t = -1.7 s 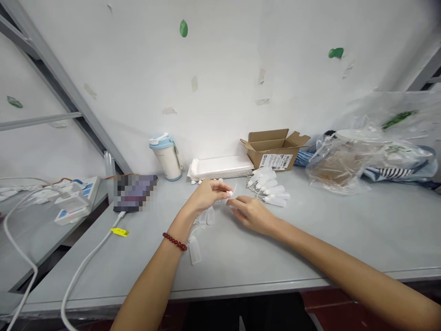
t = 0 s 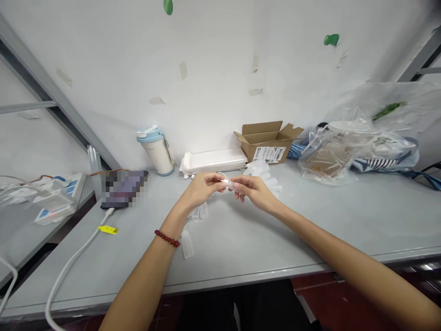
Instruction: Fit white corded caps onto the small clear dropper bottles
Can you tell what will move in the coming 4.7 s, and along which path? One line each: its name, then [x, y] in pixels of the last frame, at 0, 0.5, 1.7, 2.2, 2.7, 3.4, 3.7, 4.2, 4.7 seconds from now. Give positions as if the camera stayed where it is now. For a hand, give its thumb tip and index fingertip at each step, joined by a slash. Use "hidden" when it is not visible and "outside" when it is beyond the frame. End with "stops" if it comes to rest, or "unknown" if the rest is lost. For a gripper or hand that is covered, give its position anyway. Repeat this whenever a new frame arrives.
right hand: [233, 185]/[227, 187] [235, 182]/[234, 183] [235, 182]/[233, 184] [235, 180]/[236, 183] [237, 179]/[238, 182] [236, 179]/[238, 182] [234, 179]/[236, 183] [235, 181]/[235, 184] [236, 177]/[237, 183]

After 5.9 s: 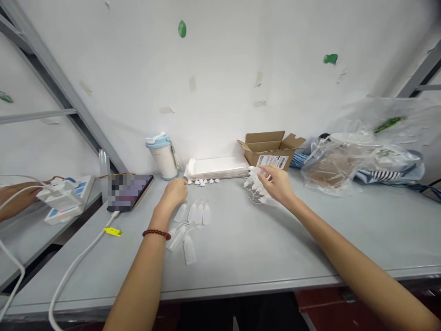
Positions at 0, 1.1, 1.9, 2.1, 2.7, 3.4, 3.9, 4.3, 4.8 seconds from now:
small clear dropper bottle: [207, 214] [207, 214] [204, 213] [211, 212] [227, 198] [228, 198] [232, 195] [236, 189] [237, 186]
left hand: [186, 185]/[190, 187] [185, 192]/[196, 183] [184, 193]/[193, 188] [196, 182]/[202, 178] [206, 193]/[211, 193] [223, 191]/[222, 196] [228, 189]/[232, 192] [230, 189]/[235, 183] [235, 192]/[239, 180]
right hand: [258, 172]/[254, 167] [262, 176]/[257, 172] [211, 232]/[204, 213] [211, 231]/[209, 221] [227, 209]/[223, 204] [230, 206]/[230, 202] [234, 202]/[229, 189] [236, 196]/[234, 186] [237, 191]/[240, 185]

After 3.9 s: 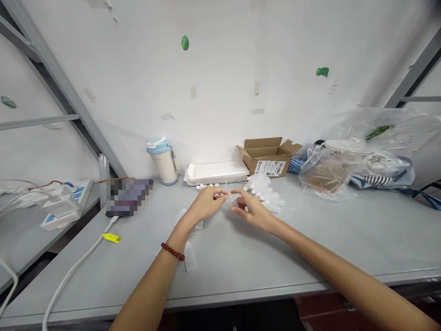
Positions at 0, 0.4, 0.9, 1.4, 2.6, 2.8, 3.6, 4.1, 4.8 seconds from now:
left hand: [228, 195]/[231, 197] [230, 194]/[234, 188] [234, 197]/[239, 185] [232, 196]/[238, 189] [238, 189]/[240, 192] [235, 185]/[238, 188] [238, 189]/[243, 196] [239, 192]/[243, 201] [235, 188]/[233, 197]
right hand: [233, 207]/[229, 194] [236, 202]/[233, 191] [236, 196]/[240, 190] [236, 198]/[241, 192] [234, 203]/[235, 195] [229, 204]/[233, 195] [232, 202]/[235, 192] stops

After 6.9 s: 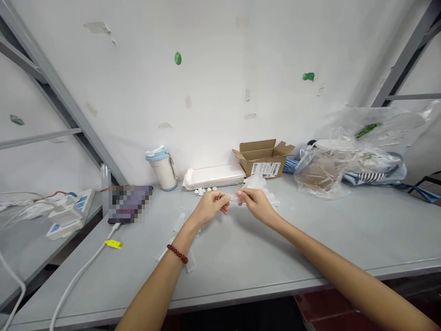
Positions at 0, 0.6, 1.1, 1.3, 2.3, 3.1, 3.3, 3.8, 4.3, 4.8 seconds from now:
small clear dropper bottle: [235, 198] [234, 198] [240, 200] [247, 185] [259, 182] hidden hidden hidden hidden hidden
small white cap: [229, 197] [229, 199] [235, 199] [239, 183] hidden hidden hidden hidden hidden hidden
small clear dropper bottle: hidden hidden hidden [199, 223] [199, 223] [199, 223] [199, 223] [198, 223] [214, 212] [226, 202]
small white cap: hidden hidden hidden hidden hidden [206, 187] [203, 188] [201, 184] [204, 187] [217, 195]
left hand: [234, 196]/[230, 204] [233, 193]/[230, 209] [236, 199]/[227, 210] [217, 197]/[216, 202] [203, 195]/[212, 190] [208, 189]/[207, 186] [206, 189]/[205, 189] [204, 186]/[201, 185] [206, 186]/[205, 184] [220, 196]/[222, 194]
right hand: [238, 192]/[238, 203] [236, 194]/[234, 197] [236, 191]/[241, 205] [248, 180]/[248, 193] [260, 180]/[259, 183] [241, 196]/[237, 196] [214, 224]/[207, 216] [200, 228]/[196, 225] [211, 223]/[211, 224] [227, 215]/[222, 216]

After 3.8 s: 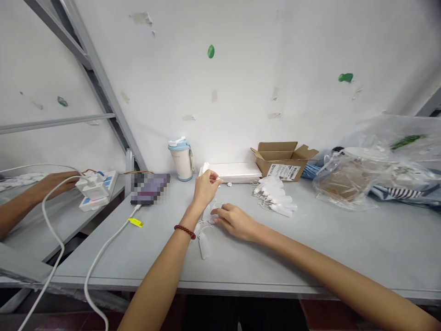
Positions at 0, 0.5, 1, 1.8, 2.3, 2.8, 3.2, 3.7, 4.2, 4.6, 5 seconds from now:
small clear dropper bottle: [214, 215] [229, 207] [243, 198] [253, 200] [253, 197] [251, 193] [249, 194] [251, 194] stops
small white cap: [218, 178] [222, 181] [235, 190] [240, 195] [241, 193] [241, 188] [244, 192] [245, 193] [246, 193] stops
left hand: [222, 181]/[219, 179] [224, 181]/[223, 178] [239, 191]/[239, 190] [241, 195]/[242, 195] [245, 193]/[243, 196] [243, 187]/[243, 188] [246, 189]/[244, 191] [251, 194]/[247, 194] [252, 196]/[250, 197] [255, 195]/[247, 206] [253, 192]/[249, 206]
right hand: [215, 220]/[211, 217] [226, 217]/[225, 217] [243, 211]/[238, 212] [256, 200]/[257, 200] [255, 197]/[255, 196] [251, 194]/[245, 190] [251, 193]/[246, 193] [254, 188]/[256, 196] stops

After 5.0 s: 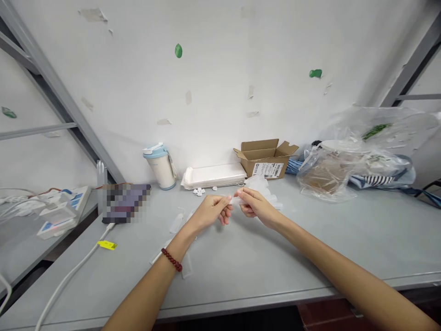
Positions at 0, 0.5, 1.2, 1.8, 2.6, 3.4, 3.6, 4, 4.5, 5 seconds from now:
small clear dropper bottle: [236, 200] [236, 200] [238, 199] [261, 180] [258, 184] hidden hidden hidden hidden hidden
small white cap: [231, 200] [232, 203] [232, 198] [254, 178] hidden hidden hidden hidden hidden hidden
small clear dropper bottle: [186, 266] [186, 266] [186, 266] [186, 266] [186, 266] [192, 261] [203, 256] [205, 254] [235, 191] [235, 198]
small white cap: hidden hidden hidden hidden [210, 194] [202, 190] [203, 189] [203, 190] [209, 191] [221, 200]
left hand: [234, 196]/[232, 211] [235, 196]/[231, 214] [231, 201]/[232, 203] [211, 194]/[218, 194] [208, 195]/[211, 194] [204, 190]/[204, 188] [206, 191]/[206, 190] [206, 191]/[206, 189] [215, 195]/[215, 193] [228, 202]/[228, 209]
right hand: [237, 190]/[237, 198] [237, 192]/[238, 199] [238, 191]/[244, 200] [263, 181]/[255, 178] [258, 187]/[255, 185] [190, 283]/[190, 268] [200, 281]/[199, 267] [199, 276]/[198, 249] [233, 191]/[232, 194] [232, 192]/[239, 199]

